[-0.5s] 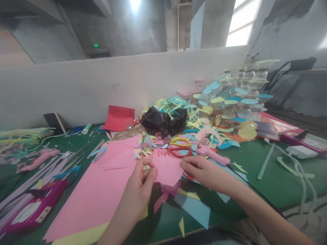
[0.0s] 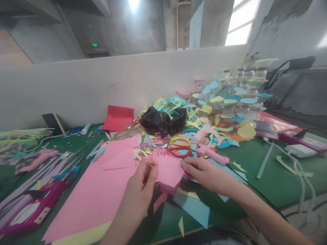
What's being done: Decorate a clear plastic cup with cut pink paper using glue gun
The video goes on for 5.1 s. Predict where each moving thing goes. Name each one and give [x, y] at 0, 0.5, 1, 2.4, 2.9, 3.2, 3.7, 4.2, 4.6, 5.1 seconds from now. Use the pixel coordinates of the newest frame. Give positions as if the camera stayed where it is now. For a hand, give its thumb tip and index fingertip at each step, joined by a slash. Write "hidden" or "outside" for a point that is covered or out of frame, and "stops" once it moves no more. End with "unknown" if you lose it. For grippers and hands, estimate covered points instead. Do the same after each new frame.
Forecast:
cut pink paper piece: [168, 169] [160, 163] [160, 167] [161, 167] [170, 167] [161, 161] [161, 160] [165, 172] [169, 176] [169, 176]
clear plastic cup with pink base: [169, 189] [169, 189] [169, 189] [168, 187] [169, 184] [157, 175] [146, 168] [160, 177] [161, 178] [162, 180]
left hand: [158, 166]/[157, 170] [159, 166]/[159, 168] [149, 165]/[151, 167] [165, 194]/[159, 177] [171, 184]/[167, 175] [160, 177]/[156, 165] [142, 178]/[144, 167] [154, 176]/[162, 158] [160, 177]/[172, 167] [158, 178]/[170, 162]
right hand: [180, 163]/[192, 175] [161, 203]/[154, 171] [165, 208]/[161, 171] [167, 207]/[163, 167] [181, 188]/[176, 154] [209, 161]/[200, 137] [224, 158]/[208, 142] [221, 160]/[205, 148] [219, 163]/[203, 151] [217, 164]/[202, 152]

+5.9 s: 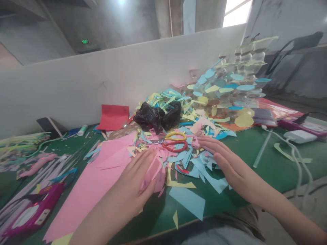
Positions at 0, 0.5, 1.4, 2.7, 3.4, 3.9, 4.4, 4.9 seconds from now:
cut pink paper piece: [160, 174] [160, 174] [160, 174] [159, 140] [162, 139] [161, 139] [161, 137] [146, 128]
clear plastic cup with pink base: [152, 178] [153, 180] [155, 180] [161, 157] [163, 151] [165, 152] [164, 150] [147, 140]
left hand: [155, 177]/[158, 152] [150, 184]/[158, 164] [159, 179]/[161, 159] [153, 168]/[170, 167] [148, 157]/[147, 137] [148, 146]/[150, 139] [161, 164]/[151, 134] [145, 144]/[132, 130]
right hand: [212, 155]/[196, 146] [208, 158]/[194, 147] [212, 155]/[196, 145] [163, 144]/[165, 149] [168, 137]/[167, 141] [168, 138]/[167, 141] [168, 135]/[167, 138] [182, 126]/[178, 125]

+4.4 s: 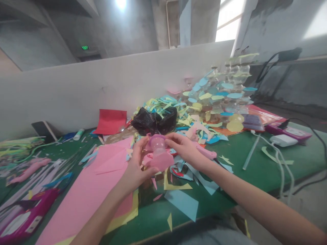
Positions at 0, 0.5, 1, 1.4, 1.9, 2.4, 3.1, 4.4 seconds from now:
cut pink paper piece: [157, 141] [143, 133] [140, 133] [138, 132] [131, 131] [126, 132] [119, 129] [132, 127]
clear plastic cup with pink base: [160, 153] [144, 144] [134, 139] [127, 136] [119, 135] [117, 136] [110, 137] [122, 136]
red and yellow scissors: [173, 151] [173, 151] [165, 145] [159, 145] [160, 144] [161, 149] [156, 138] [155, 143]
left hand: [157, 166]/[148, 138] [143, 148]/[130, 134] unknown
right hand: [164, 139]/[163, 142] [177, 130]/[174, 130] [170, 144]/[169, 145] [170, 150]/[166, 149] [171, 141]/[165, 140] [166, 153]/[166, 150] [150, 150]/[161, 142] [148, 148]/[159, 149]

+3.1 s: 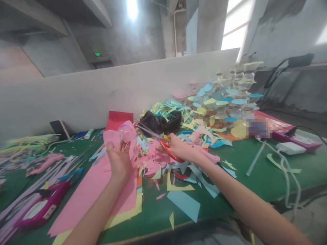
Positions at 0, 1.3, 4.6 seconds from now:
cut pink paper piece: [128, 129] [140, 128] hidden
clear plastic cup with pink base: [119, 136] [131, 136] hidden
left hand: [110, 140]/[117, 137] [128, 140]/[128, 144] unknown
right hand: [155, 150]/[166, 143] [153, 148]/[163, 150] [156, 150]/[167, 151]

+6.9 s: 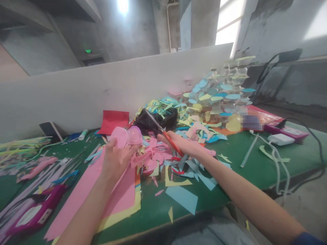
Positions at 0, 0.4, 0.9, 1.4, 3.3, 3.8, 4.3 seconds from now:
cut pink paper piece: [135, 135] [142, 137] [152, 138] [151, 140] hidden hidden [137, 133]
clear plastic cup with pink base: [126, 137] [133, 140] [142, 145] [140, 146] hidden hidden [129, 139]
red and yellow scissors: [163, 134] [160, 138] [162, 134] [163, 134] [160, 139] [163, 142] [162, 138]
left hand: [120, 137]/[123, 140] [128, 140]/[130, 145] [143, 149]/[143, 145] [141, 149]/[141, 144] unknown
right hand: [156, 139]/[166, 143] [153, 144]/[163, 146] [155, 140]/[161, 140] [156, 138]/[162, 139] [154, 144]/[171, 147] [152, 147]/[168, 150] [154, 149]/[167, 148]

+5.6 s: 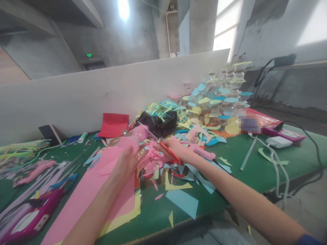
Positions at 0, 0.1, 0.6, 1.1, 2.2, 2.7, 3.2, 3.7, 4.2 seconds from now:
left hand: [133, 144]/[140, 144] [132, 144]/[138, 144] [133, 145]/[137, 148] [131, 143]/[133, 145] unknown

